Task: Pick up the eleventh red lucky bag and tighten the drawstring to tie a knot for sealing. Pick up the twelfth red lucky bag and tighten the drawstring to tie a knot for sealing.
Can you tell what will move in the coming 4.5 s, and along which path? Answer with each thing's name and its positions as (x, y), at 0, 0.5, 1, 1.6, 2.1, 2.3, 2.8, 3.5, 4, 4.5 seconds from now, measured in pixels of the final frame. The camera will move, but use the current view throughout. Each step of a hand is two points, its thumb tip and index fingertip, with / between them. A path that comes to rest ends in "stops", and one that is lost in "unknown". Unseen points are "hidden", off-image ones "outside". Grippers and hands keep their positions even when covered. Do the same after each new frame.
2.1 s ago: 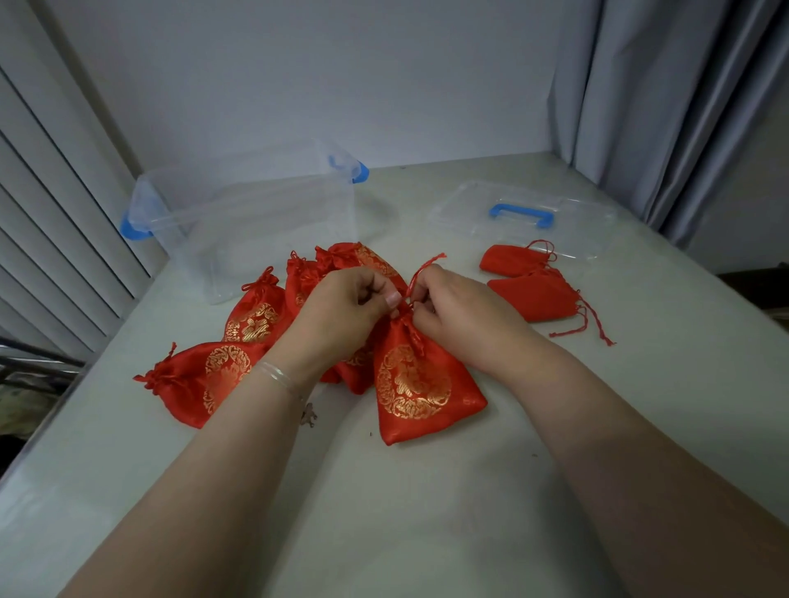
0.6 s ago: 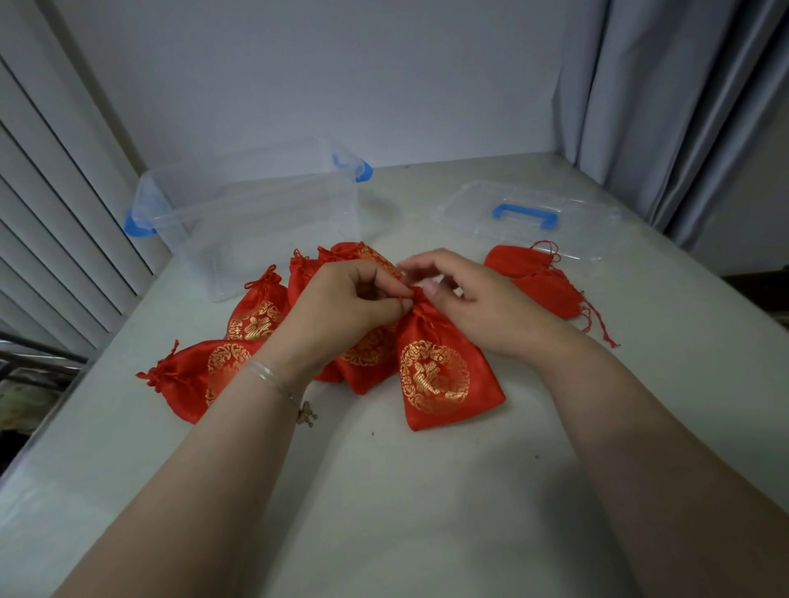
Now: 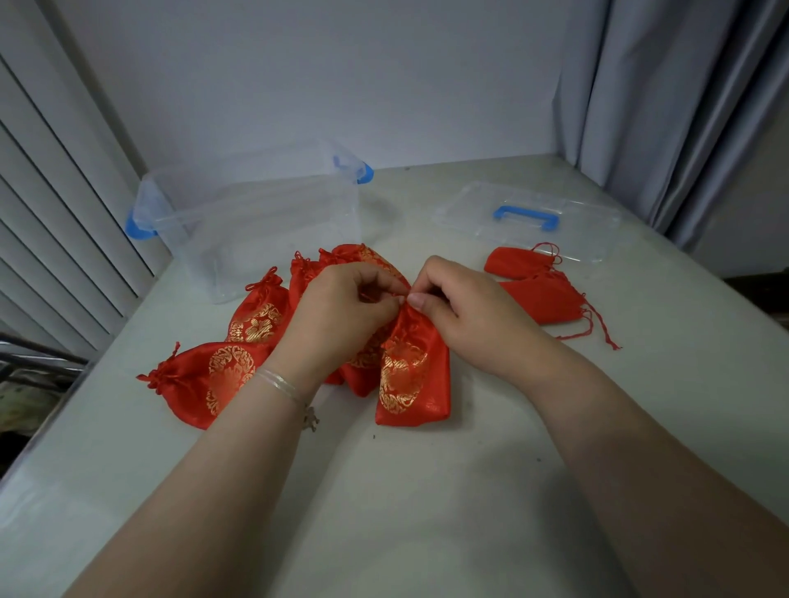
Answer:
red satin drawstring bag with gold emblem: (413, 370) (398, 366) (399, 360) (408, 358) (328, 290) (283, 294) stops
plain red drawstring bag: (546, 298) (546, 298) (546, 298) (546, 298) (527, 298) (526, 297) (450, 248) (393, 305) (371, 290) (394, 271)
left hand: (398, 297)/(410, 293) (410, 290)/(413, 282) (410, 295)/(409, 298) (416, 296)/(397, 279) (298, 251)/(298, 250) (293, 239)/(295, 232) (382, 239)/(413, 271) (393, 266)/(415, 253) (357, 237)/(377, 237) (339, 224)/(365, 242)
right hand: (407, 296)/(414, 299) (419, 287)/(408, 281) (428, 302)/(425, 302) (430, 276)/(425, 274) (487, 302)/(511, 281) (503, 300)/(513, 279) (455, 265)/(442, 259) (421, 271)/(421, 270) (454, 230)/(448, 266) (494, 230)/(503, 251)

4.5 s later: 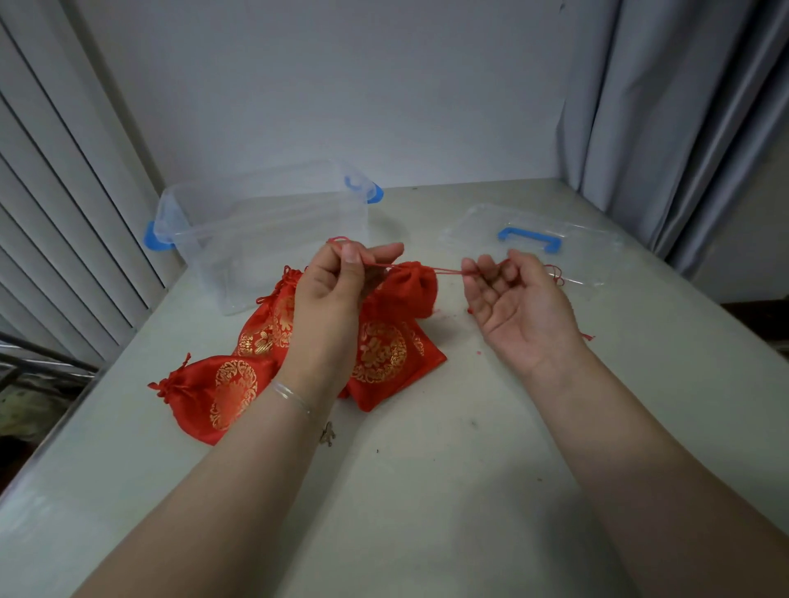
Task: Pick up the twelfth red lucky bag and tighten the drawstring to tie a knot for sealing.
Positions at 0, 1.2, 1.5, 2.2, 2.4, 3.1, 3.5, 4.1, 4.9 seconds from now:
plain red drawstring bag: (404, 291) (414, 368) (424, 369) (431, 364) (429, 358) (423, 356) (421, 353) (415, 337) (403, 331)
left hand: (352, 243)/(376, 262) (413, 293)/(417, 304) (424, 311)/(427, 307) (425, 320)/(417, 308) (421, 320)/(419, 309) (418, 306)/(420, 290) (419, 308)/(429, 291) (388, 287)/(405, 290) (367, 289)/(385, 290)
right hand: (499, 253)/(508, 274) (426, 302)/(421, 302) (442, 271)/(441, 286) (451, 279)/(431, 285) (428, 310)/(419, 311) (428, 304)/(424, 305) (431, 316)/(428, 317) (435, 313)/(436, 312) (431, 328)/(434, 325)

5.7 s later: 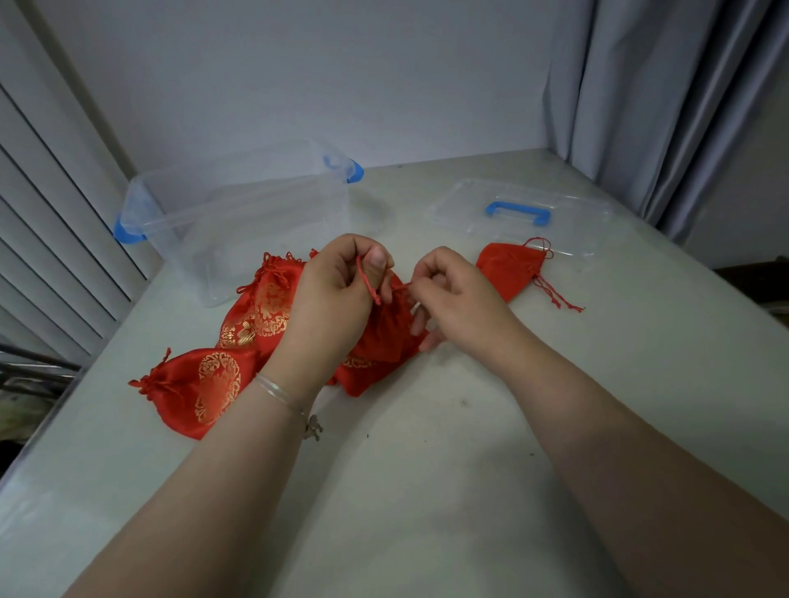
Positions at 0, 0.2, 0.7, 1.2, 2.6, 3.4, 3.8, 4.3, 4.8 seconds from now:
plain red drawstring bag: (388, 327) (388, 331) (409, 352) (408, 335) (421, 324) (446, 344) (426, 338) (405, 338) (409, 342)
left hand: (383, 245)/(391, 268) (383, 247)/(376, 235) (393, 289)/(396, 300) (387, 294)/(395, 305) (392, 301)/(392, 290) (400, 302)/(405, 286) (386, 301)/(404, 292) (396, 284)/(403, 275) (406, 286)/(408, 280)
right hand: (410, 285)/(414, 285) (410, 286)/(414, 284) (402, 291)/(402, 282) (396, 288)/(392, 283) (394, 286)/(408, 295) (402, 289)/(396, 306) (391, 298)/(399, 309) (409, 288)/(396, 282) (417, 296)/(410, 289)

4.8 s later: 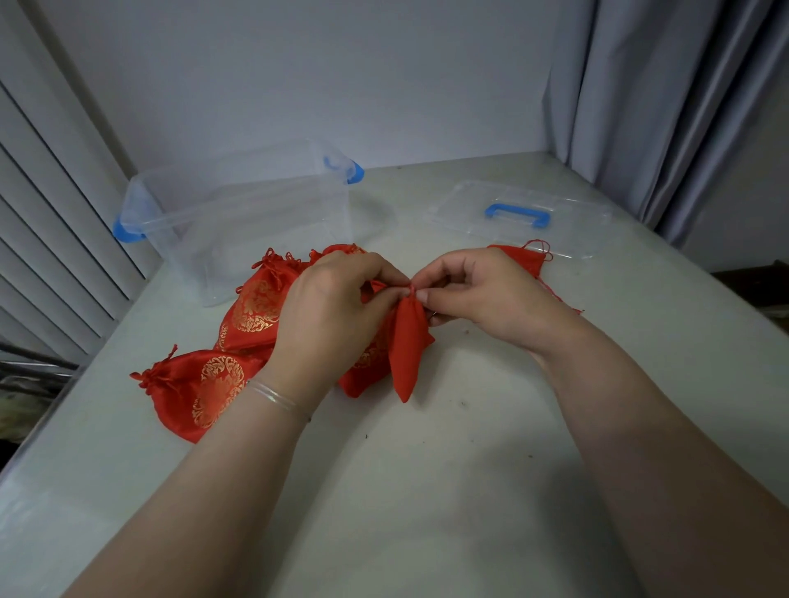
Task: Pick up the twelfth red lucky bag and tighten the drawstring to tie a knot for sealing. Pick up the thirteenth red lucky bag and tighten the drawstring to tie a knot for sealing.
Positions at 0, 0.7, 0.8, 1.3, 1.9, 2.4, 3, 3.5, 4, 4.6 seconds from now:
plain red drawstring bag: (408, 343) (412, 325) (409, 319) (400, 308) (420, 311) stops
plain red drawstring bag: (523, 263) (523, 263) (523, 263) (523, 263) (523, 263) (493, 286) (315, 264) hidden hidden hidden
left hand: (405, 287)/(407, 281) (391, 278)/(391, 275) (388, 280)/(387, 280) (374, 257)/(360, 270) (380, 272)/(371, 272) (380, 269)/(377, 278) (389, 270)/(392, 259) (370, 250)/(389, 243) (327, 222)/(346, 230) (407, 303)/(406, 314)
right hand: (416, 297)/(409, 290) (421, 286)/(423, 285) (422, 287)/(424, 286) (407, 279)/(422, 259) (429, 289)/(431, 280) (490, 280)/(487, 266) (391, 272)/(420, 219) (399, 273)/(410, 289) (421, 264)/(426, 293) (413, 248)/(415, 283)

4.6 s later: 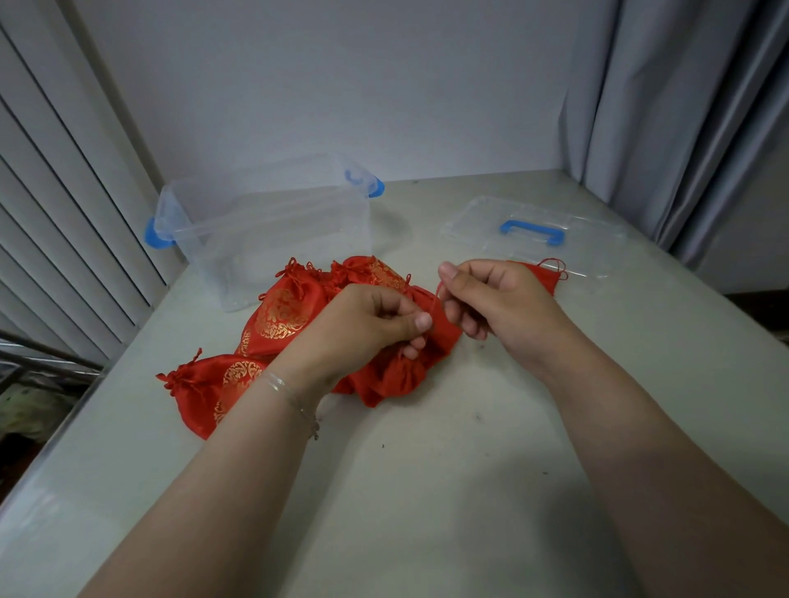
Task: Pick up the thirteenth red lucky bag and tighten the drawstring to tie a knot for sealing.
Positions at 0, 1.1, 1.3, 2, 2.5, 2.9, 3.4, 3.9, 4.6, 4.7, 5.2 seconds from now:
plain red drawstring bag: (399, 370) (439, 358) (443, 341) (457, 341) (448, 343) (446, 336) (439, 330) (427, 344) (440, 345) (442, 346) (450, 365)
left hand: (429, 317)/(427, 327) (427, 307)/(436, 311) (416, 298)/(422, 291) (420, 301)/(417, 287) (422, 297)/(423, 286) (414, 288)/(423, 268) (376, 268)/(393, 270) (398, 261)/(411, 301) (412, 292)/(415, 304) (413, 301)/(414, 300) (427, 337)/(425, 329)
right hand: (438, 265)/(439, 298) (467, 243)/(467, 274) (465, 268)/(471, 293) (420, 304)/(431, 310) (431, 302)/(428, 296) (442, 299)/(442, 299) (442, 307)/(437, 314) (434, 314)/(433, 317) (436, 296)/(438, 288) (430, 293)/(432, 285) (419, 312)/(405, 308)

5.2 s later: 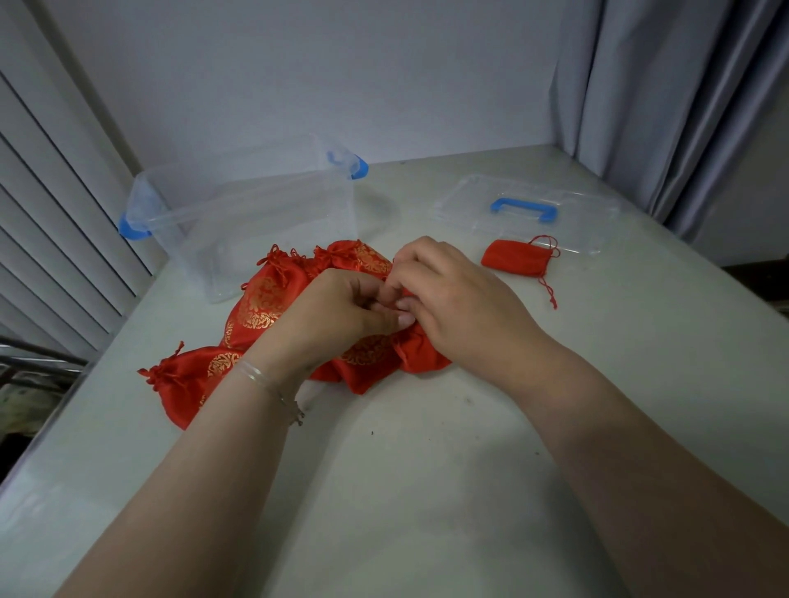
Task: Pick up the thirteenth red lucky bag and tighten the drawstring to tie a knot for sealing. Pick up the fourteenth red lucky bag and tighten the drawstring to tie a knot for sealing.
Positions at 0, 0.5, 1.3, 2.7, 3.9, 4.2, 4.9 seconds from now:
plain red drawstring bag: (422, 348) (428, 327) (418, 301) (415, 326) (421, 327) (414, 312) (401, 314)
left hand: (412, 320)/(410, 313) (396, 281)/(405, 282) (393, 287)/(395, 277) (408, 279)/(414, 269) (397, 267)/(387, 276) (391, 256)/(376, 255) (398, 272)/(385, 263)
right hand: (403, 295)/(388, 291) (410, 289)/(411, 296) (406, 290)/(419, 308) (415, 286)/(406, 276) (422, 288)/(419, 288) (410, 304)/(408, 289) (537, 276)/(558, 272)

